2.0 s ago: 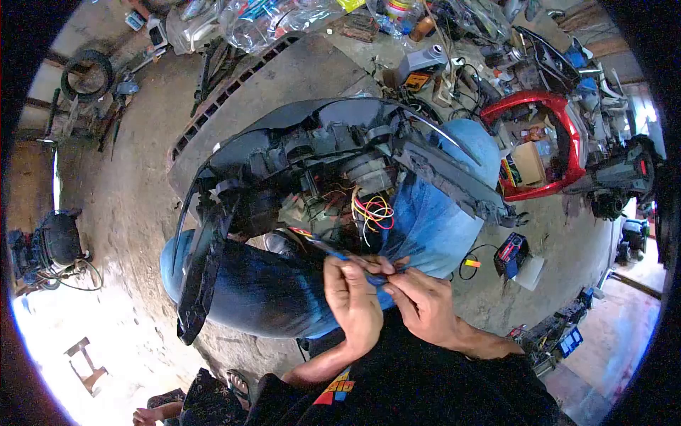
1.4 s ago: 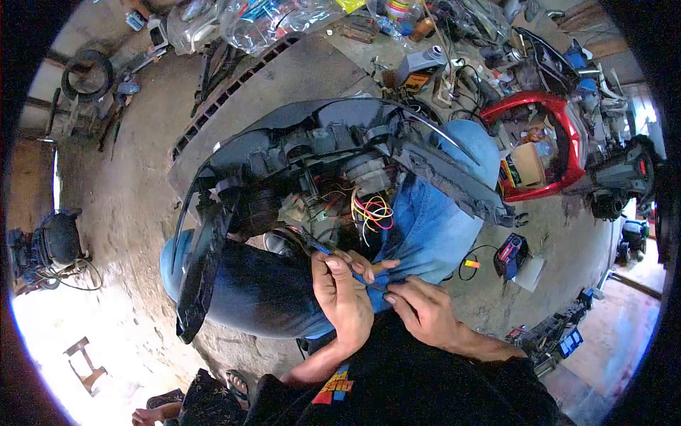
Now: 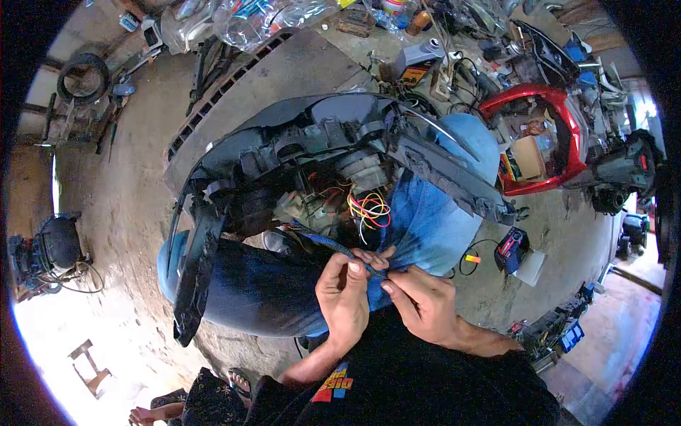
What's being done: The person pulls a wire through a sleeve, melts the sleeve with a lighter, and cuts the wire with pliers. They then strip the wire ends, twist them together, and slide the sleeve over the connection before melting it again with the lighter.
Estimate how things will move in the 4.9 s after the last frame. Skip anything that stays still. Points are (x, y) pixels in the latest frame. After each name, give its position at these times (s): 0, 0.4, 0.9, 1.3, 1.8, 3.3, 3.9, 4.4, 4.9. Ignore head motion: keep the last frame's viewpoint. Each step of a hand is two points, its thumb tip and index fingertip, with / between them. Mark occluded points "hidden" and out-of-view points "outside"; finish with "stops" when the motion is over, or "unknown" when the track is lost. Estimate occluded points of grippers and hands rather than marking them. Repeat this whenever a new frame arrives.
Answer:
wire in blue braided sleeve: (347, 253) (352, 263) (350, 264) (351, 253) (361, 259) (355, 258) (358, 259) (369, 259) (367, 254)
left hand: (355, 265)/(366, 264) (305, 237)/(322, 235) (281, 231)/(292, 218) (368, 274)/(370, 243) (374, 269)/(383, 263) (316, 244)/(332, 238) (279, 234)/(284, 219) (275, 234)/(285, 217) (367, 265)/(352, 243)
right hand: (386, 286)/(390, 281) (384, 289)/(389, 284) (386, 289)/(389, 287) (392, 280)/(394, 277) (403, 286)/(405, 273) (392, 281)/(393, 275) (397, 282)/(396, 269) (419, 281)/(419, 275) (417, 275)/(415, 274)

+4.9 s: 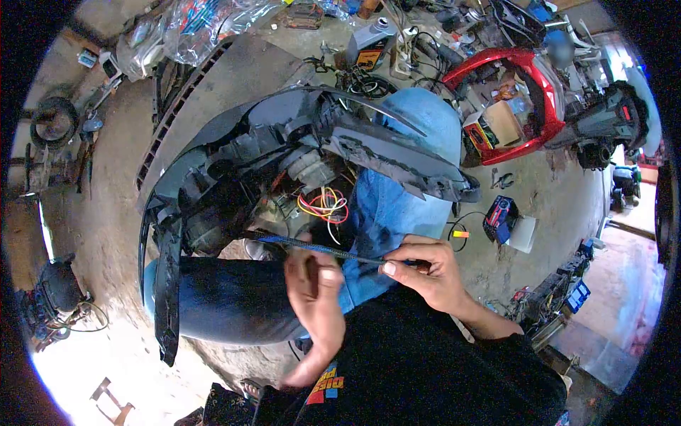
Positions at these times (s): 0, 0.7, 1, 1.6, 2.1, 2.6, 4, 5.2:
wire in blue braided sleeve: (330, 251) (330, 257) (325, 253) (320, 255) (320, 255) (322, 261) (310, 254) (323, 253)
left hand: (329, 263)/(314, 242) (348, 264)/(352, 260) (327, 259)/(337, 254) (346, 272)/(358, 271) (331, 268)/(344, 271) (268, 249)/(287, 245) (256, 246)/(274, 238) (250, 246)/(261, 238)
right hand: (386, 267)/(385, 265) (380, 274)/(381, 275) (376, 276)/(380, 272) (368, 280)/(370, 276) (367, 280)/(370, 281) (370, 281)/(374, 284) (350, 273)/(350, 268) (373, 268)/(372, 253)

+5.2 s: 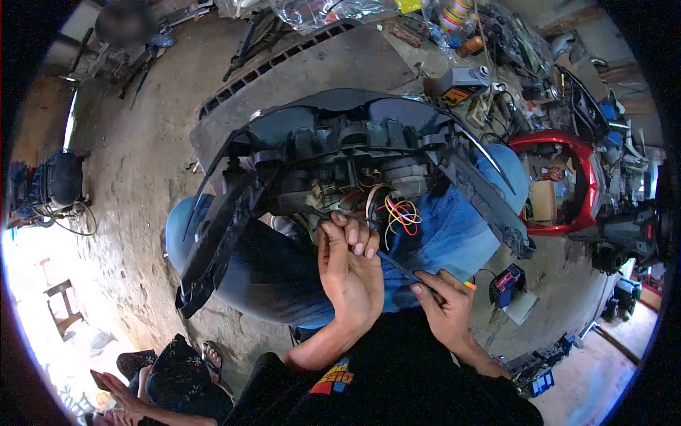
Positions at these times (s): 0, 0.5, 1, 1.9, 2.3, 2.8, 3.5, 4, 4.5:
left hand: (326, 226)/(341, 223) (325, 225)/(341, 222) (325, 226)/(339, 221) (332, 231)/(348, 224) (329, 225)/(344, 223) (322, 222)/(340, 222) (336, 227)/(351, 208) (344, 240)/(362, 225) (329, 234)/(341, 223)
right hand: (415, 287)/(418, 273) (417, 289)/(421, 275) (418, 290)/(424, 274) (413, 282)/(416, 264) (411, 281)/(413, 262) (411, 280)/(413, 264) (426, 274)/(428, 256) (433, 279)/(435, 266) (419, 292)/(422, 278)

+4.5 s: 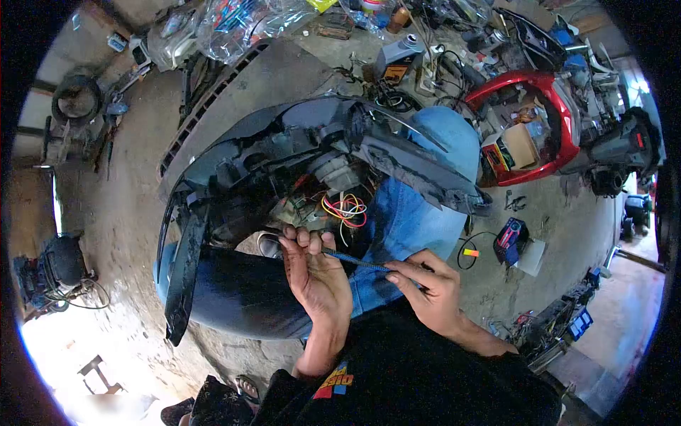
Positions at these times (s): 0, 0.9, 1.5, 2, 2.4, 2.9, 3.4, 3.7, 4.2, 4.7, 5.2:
wire in blue braided sleeve: (349, 259) (345, 287) (333, 282) (349, 259) (321, 228) (299, 223) (299, 221) (299, 221) (299, 222) (299, 224) (306, 225)
yellow-orange lighter with green top: hidden hidden (367, 288) (315, 226) (309, 234) (292, 237) (296, 230) (297, 231) (295, 235) (292, 237) (298, 239)
left hand: (279, 246)/(288, 234) (276, 255)/(294, 245) (292, 274)/(317, 278) (308, 258)/(333, 253) (260, 240)/(268, 227) (260, 236)/(265, 231) (260, 232)/(267, 235) (265, 230)/(271, 233) (260, 235)/(266, 234) stops
right hand: (391, 278)/(389, 263) (472, 248)/(475, 252) (360, 283)/(365, 291) (293, 243)/(300, 237) (289, 237)/(285, 220) (288, 236)/(269, 219) (290, 230)/(271, 215) (293, 229)/(272, 216) (291, 234)/(275, 224) (285, 238)/(273, 224) (280, 238)/(274, 222)

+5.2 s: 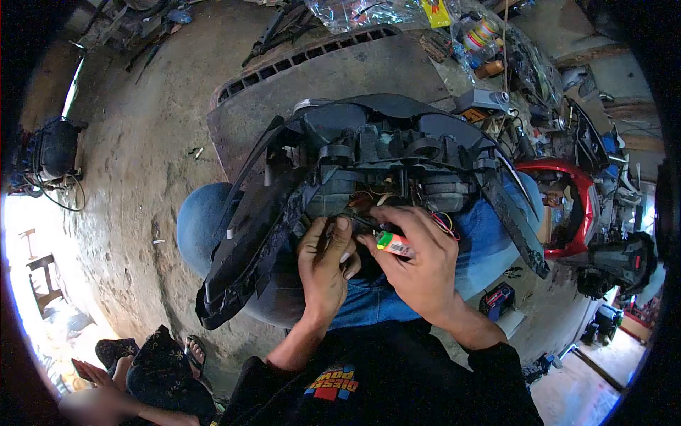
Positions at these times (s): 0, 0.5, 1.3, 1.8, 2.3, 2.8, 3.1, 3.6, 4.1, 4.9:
wire in blue braided sleeve: (370, 225) (368, 222) (410, 258) stops
yellow-orange lighter with green top: (394, 244) (395, 240) (385, 309) (372, 248) (363, 232) (354, 228) (358, 229) (366, 235) (370, 241) (356, 228)
left hand: (339, 220)/(348, 223) (340, 217)/(346, 229) (338, 240)/(342, 222) (302, 320)/(305, 305) (286, 306)/(288, 303) (287, 307)/(282, 299) (286, 306)/(286, 297) (288, 305)/(293, 297) (291, 304)/(287, 299) (289, 306)/(292, 297)
right hand: (372, 235)/(379, 217) (377, 231)/(381, 217) (365, 313)/(366, 290) (358, 237)/(359, 259) (346, 223)/(337, 234) (334, 223)/(330, 221) (340, 222)/(335, 216) (349, 226)/(344, 219) (352, 229)/(347, 238) (338, 221)/(334, 220)

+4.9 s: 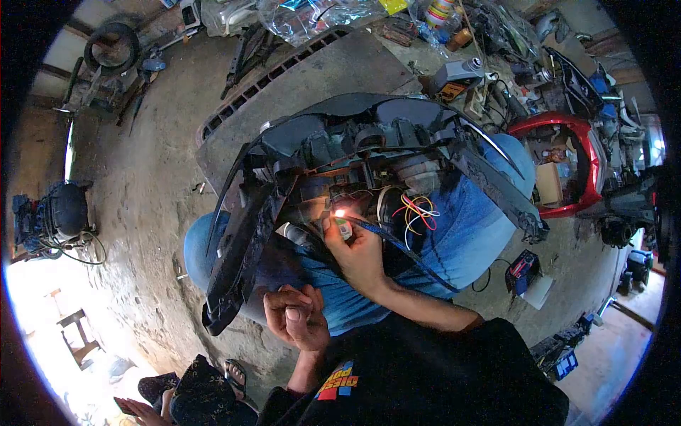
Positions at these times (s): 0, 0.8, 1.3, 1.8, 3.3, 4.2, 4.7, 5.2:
wire in blue braided sleeve: (404, 248) (401, 247) (394, 254) (367, 249) (367, 242) (366, 241) (369, 247) (407, 260)
yellow-orange lighter with green top: (344, 227) (475, 279) (424, 249) hidden (359, 227) (353, 215) (367, 222) (496, 255)
left hand: (287, 309)/(293, 301) (357, 246)/(363, 223) (352, 234)/(367, 225) (345, 245)/(367, 237) (349, 250)/(369, 245) (349, 252)/(369, 248) (349, 251)/(371, 240) (357, 234)/(367, 210)
right hand: (324, 224)/(322, 224) (444, 292)/(444, 273) (409, 259)/(396, 238) (369, 222)/(370, 233) (367, 222)/(366, 220) (356, 205)/(348, 202) (372, 219)/(365, 212) (499, 253)/(492, 255)

